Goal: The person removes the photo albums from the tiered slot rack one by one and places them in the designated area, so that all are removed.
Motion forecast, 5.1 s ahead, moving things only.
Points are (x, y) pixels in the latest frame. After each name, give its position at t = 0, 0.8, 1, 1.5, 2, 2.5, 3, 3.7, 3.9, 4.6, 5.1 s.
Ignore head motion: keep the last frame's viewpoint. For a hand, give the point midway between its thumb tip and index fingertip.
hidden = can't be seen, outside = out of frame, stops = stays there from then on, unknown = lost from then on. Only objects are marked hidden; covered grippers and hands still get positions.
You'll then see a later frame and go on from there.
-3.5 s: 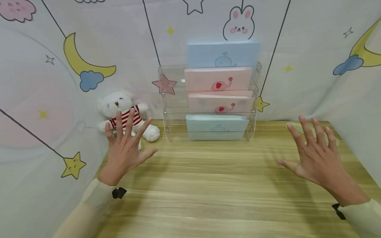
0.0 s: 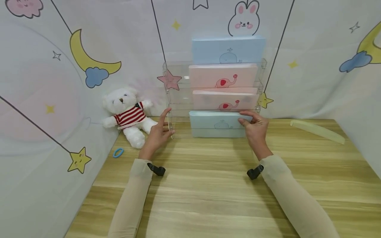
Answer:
light blue whale photo album: (220, 124) (219, 119) (219, 117) (220, 114) (219, 117) (217, 129) (214, 135) (212, 149) (212, 152) (209, 156) (210, 158)
right hand: (235, 114) (236, 110) (236, 108) (239, 104) (239, 105) (238, 111) (235, 116) (229, 128) (226, 130) (224, 135) (224, 138)

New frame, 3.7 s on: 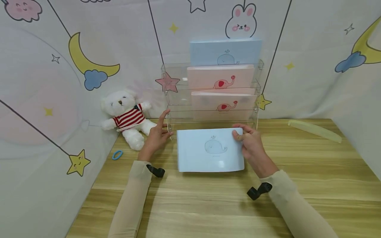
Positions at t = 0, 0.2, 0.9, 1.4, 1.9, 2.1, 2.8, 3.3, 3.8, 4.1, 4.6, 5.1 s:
light blue whale photo album: (211, 150) (211, 153) (209, 157) stops
right hand: (227, 128) (225, 131) (223, 136) (222, 139) (224, 135) (227, 129) (240, 110) (244, 101) (246, 96) (245, 95) (239, 96) (236, 97)

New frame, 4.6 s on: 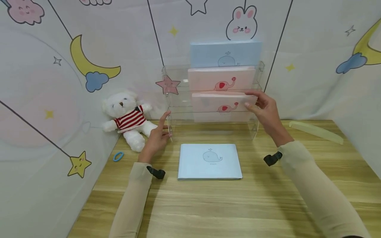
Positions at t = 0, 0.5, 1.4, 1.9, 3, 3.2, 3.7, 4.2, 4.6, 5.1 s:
pink elephant photo album: (223, 108) (224, 108) (223, 107) (224, 100) (233, 102) (239, 104) (248, 117) (263, 129) (273, 141) (280, 152)
right hand: (240, 98) (237, 98) (237, 97) (240, 92) (253, 89) (258, 92) (267, 103) (283, 115) (292, 125) (297, 131)

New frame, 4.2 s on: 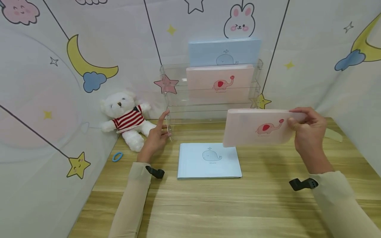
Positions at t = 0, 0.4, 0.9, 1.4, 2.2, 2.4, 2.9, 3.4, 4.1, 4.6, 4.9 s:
pink elephant photo album: (262, 128) (272, 140) (280, 151) (277, 155) (272, 158) stops
right hand: (282, 113) (291, 123) (296, 130) (289, 132) (280, 138) (280, 139) (277, 132) (276, 117) (263, 93) (253, 78) (250, 76)

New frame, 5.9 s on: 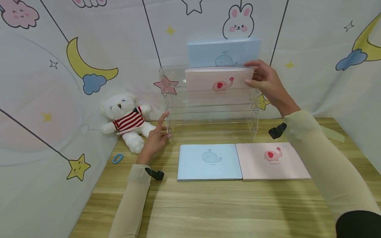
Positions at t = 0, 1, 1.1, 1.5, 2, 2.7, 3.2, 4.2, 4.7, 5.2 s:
pink elephant photo album: (220, 87) (219, 87) (220, 87) (217, 86) (218, 79) (220, 70) (221, 78) (223, 118) (222, 139) (220, 154)
right hand: (239, 73) (233, 75) (233, 75) (232, 73) (236, 65) (240, 54) (242, 61) (244, 98) (241, 119) (239, 133)

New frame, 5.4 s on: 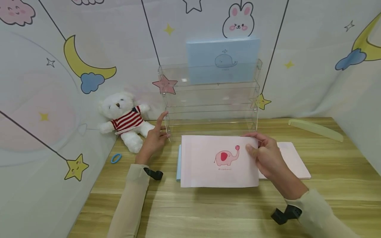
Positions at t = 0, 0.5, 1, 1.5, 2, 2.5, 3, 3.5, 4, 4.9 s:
pink elephant photo album: (220, 161) (218, 180) (214, 194) (212, 202) stops
right hand: (238, 140) (234, 156) (228, 170) (225, 177) (224, 180) (227, 179) (234, 173) (238, 152) (245, 128) (254, 89)

